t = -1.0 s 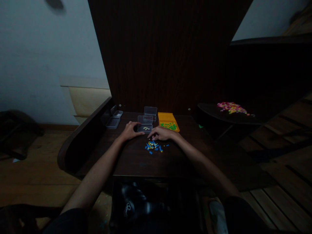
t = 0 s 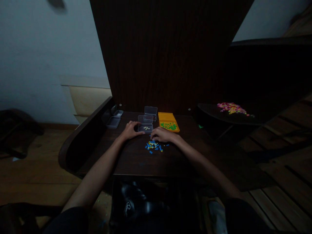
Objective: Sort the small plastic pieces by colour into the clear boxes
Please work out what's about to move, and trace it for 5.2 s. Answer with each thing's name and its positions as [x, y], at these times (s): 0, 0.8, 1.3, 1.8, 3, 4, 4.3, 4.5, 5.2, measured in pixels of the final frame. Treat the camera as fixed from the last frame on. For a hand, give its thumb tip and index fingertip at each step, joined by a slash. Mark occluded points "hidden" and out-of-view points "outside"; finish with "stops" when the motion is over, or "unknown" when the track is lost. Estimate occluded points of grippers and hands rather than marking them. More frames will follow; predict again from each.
right hand: [153, 139]/[150, 141] [149, 127]/[147, 127] [150, 128]/[147, 129] [163, 143]/[158, 141] [157, 143]/[156, 144] [149, 127]/[147, 128] [148, 128]/[146, 129] [148, 128]/[146, 129] [153, 129]/[147, 130]

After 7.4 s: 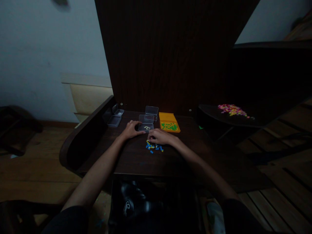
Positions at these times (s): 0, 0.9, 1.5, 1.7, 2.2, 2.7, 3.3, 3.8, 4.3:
right hand: [151, 140]/[149, 142] [143, 128]/[142, 128] [143, 126]/[142, 126] [143, 126]/[141, 126] [144, 128]/[142, 128] [156, 137]/[154, 136] [156, 144]/[156, 143] [157, 142]/[156, 143] [157, 140]/[155, 141]

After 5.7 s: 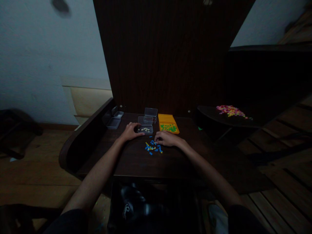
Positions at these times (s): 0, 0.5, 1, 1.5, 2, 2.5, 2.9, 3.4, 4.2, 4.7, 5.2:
right hand: [157, 143]/[155, 143] [157, 140]/[156, 141] [156, 137]/[155, 137] [152, 130]/[151, 130] [156, 142]/[155, 141] [156, 147]/[155, 147] [156, 146]/[154, 147] [154, 149]/[153, 149] [152, 145]/[153, 144] [152, 143]/[153, 143] [152, 136]/[152, 136]

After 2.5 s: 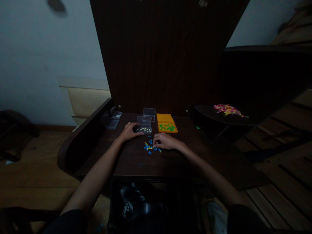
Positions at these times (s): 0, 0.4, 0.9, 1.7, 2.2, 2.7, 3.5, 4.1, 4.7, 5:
right hand: [155, 146]/[154, 146] [155, 146]/[153, 146] [153, 148]/[152, 148] [151, 144]/[151, 144] [151, 142]/[152, 142] [151, 136]/[151, 136] [150, 126]/[148, 127] [150, 149]/[147, 149] [149, 147]/[148, 148] [148, 137]/[147, 138]

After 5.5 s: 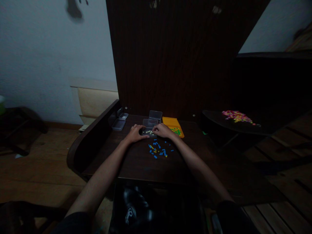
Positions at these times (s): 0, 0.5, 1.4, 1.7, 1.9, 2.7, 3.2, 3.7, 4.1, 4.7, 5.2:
clear plastic box with white pieces: [149, 128] [150, 128] [138, 119] [139, 118] [139, 117] stops
empty clear plastic box: [117, 124] [117, 124] [117, 124] [117, 124] [117, 124] [118, 121] [118, 120] [138, 117] [153, 125] [156, 128] [155, 128]
left hand: [149, 137]/[146, 129] [148, 136]/[145, 127] [139, 125]/[133, 119] [137, 124]/[133, 119] [137, 123]/[134, 117] [131, 124]/[127, 120] [123, 131]/[123, 130] [138, 128]/[140, 126] [148, 134]/[150, 134] [152, 134]/[153, 135] [151, 136]/[151, 136]
right hand: [154, 132]/[153, 132] [166, 133]/[162, 133] [169, 140]/[167, 140] [169, 140]/[166, 141] stops

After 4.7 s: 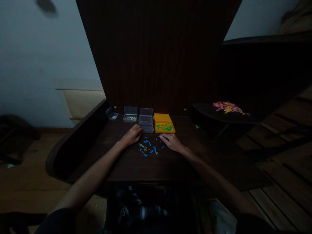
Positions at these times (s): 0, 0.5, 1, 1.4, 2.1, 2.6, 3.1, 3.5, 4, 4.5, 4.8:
left hand: [142, 132]/[144, 133] [141, 134]/[142, 134] [141, 132]/[141, 129] [140, 131]/[140, 127] [141, 132]/[140, 128] [142, 134]/[141, 130] [142, 136]/[140, 135] [142, 136]/[141, 132] [142, 135]/[140, 125] stops
right hand: [160, 137]/[158, 139] [161, 138]/[158, 140] [161, 140]/[157, 138] [162, 146]/[158, 138] [154, 145]/[153, 143] [156, 144]/[153, 138] [157, 144]/[154, 143] [158, 142]/[155, 142] [157, 141]/[155, 140] [161, 141]/[157, 141] [163, 142]/[158, 142]

